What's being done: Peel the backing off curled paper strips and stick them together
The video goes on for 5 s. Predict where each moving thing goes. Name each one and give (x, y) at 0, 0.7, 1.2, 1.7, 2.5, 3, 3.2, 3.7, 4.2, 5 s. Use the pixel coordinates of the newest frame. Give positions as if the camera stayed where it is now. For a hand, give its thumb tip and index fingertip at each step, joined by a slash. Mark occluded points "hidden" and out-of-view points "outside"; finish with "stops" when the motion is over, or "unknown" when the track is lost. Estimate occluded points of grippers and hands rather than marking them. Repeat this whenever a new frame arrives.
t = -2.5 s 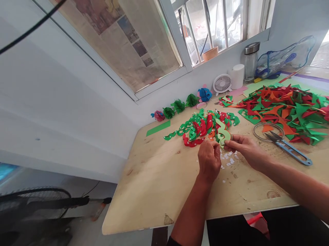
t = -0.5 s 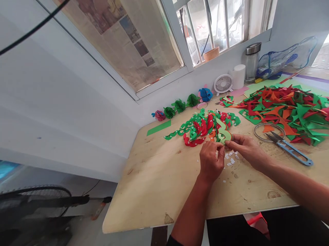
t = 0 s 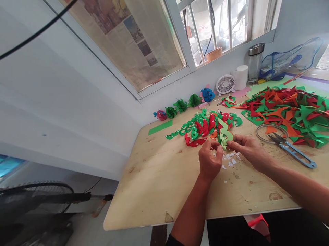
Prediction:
light green curly paper cutout: (226, 133) (222, 136) (222, 136) (223, 136) (232, 133) (232, 134) (233, 133) (235, 130) (227, 133) (224, 134)
left hand: (220, 148)/(221, 148) (222, 146)/(218, 147) (224, 147)/(220, 146) (224, 147)/(221, 147) (206, 144)/(209, 143) (222, 148)/(224, 150) (222, 147)/(224, 150) (227, 144)/(225, 149) (216, 139)/(213, 142) (211, 136)/(213, 137)
right hand: (225, 142)/(229, 148) (222, 147)/(223, 150) (222, 146)/(224, 150) (224, 146)/(227, 151) (233, 135)/(233, 138) (233, 133)/(234, 138) (234, 132)/(235, 137) (236, 131)/(236, 136) (233, 133)/(232, 138) (227, 140)/(228, 145)

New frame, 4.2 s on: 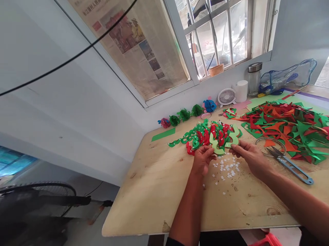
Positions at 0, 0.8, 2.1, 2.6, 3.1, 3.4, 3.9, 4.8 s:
light green curly paper cutout: (225, 144) (222, 145) (221, 151) (221, 149) (220, 148) (220, 149) (221, 151) (221, 152)
right hand: (230, 144)/(230, 149) (225, 152)/(226, 156) (226, 153)/(221, 153) (225, 154)/(221, 154) (223, 157)/(223, 161) (222, 157)/(222, 161) (220, 160)/(224, 165) (219, 162)/(226, 167)

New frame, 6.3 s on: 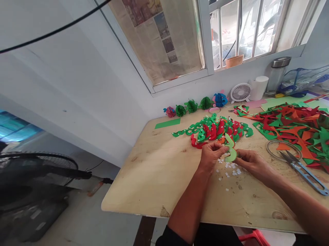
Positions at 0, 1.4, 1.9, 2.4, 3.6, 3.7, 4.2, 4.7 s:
left hand: (232, 147)/(225, 151) (234, 152)/(230, 141) (234, 152)/(232, 144) (234, 150)/(232, 144) (230, 147)/(226, 142) (229, 146)/(225, 141) (229, 147)/(227, 142) (234, 152)/(235, 146)
right hand: (229, 159)/(232, 165) (234, 157)/(231, 161) (235, 159)/(230, 161) (236, 158)/(231, 160) (233, 153)/(229, 156) (235, 150)/(232, 150) (235, 150)/(234, 150) (233, 153)/(235, 158)

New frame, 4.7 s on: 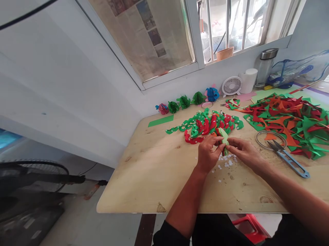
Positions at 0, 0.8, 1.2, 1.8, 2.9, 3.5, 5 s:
light green curly paper cutout: (225, 139) (225, 140) (226, 142) (224, 141) (229, 147) (228, 148) (227, 152)
left hand: (225, 145)/(226, 139) (227, 147)/(228, 141) (228, 148)/(229, 142) (224, 147)/(224, 143) (228, 147)/(226, 144) (226, 144)/(218, 137) (220, 140)/(222, 141)

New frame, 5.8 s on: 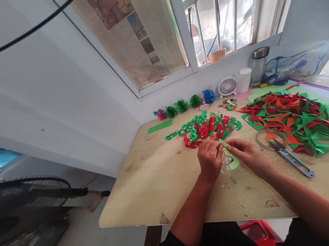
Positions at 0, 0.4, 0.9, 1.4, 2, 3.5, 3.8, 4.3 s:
light green curly paper cutout: (229, 154) (229, 153) (228, 154) (228, 153) (230, 151) (224, 144) stops

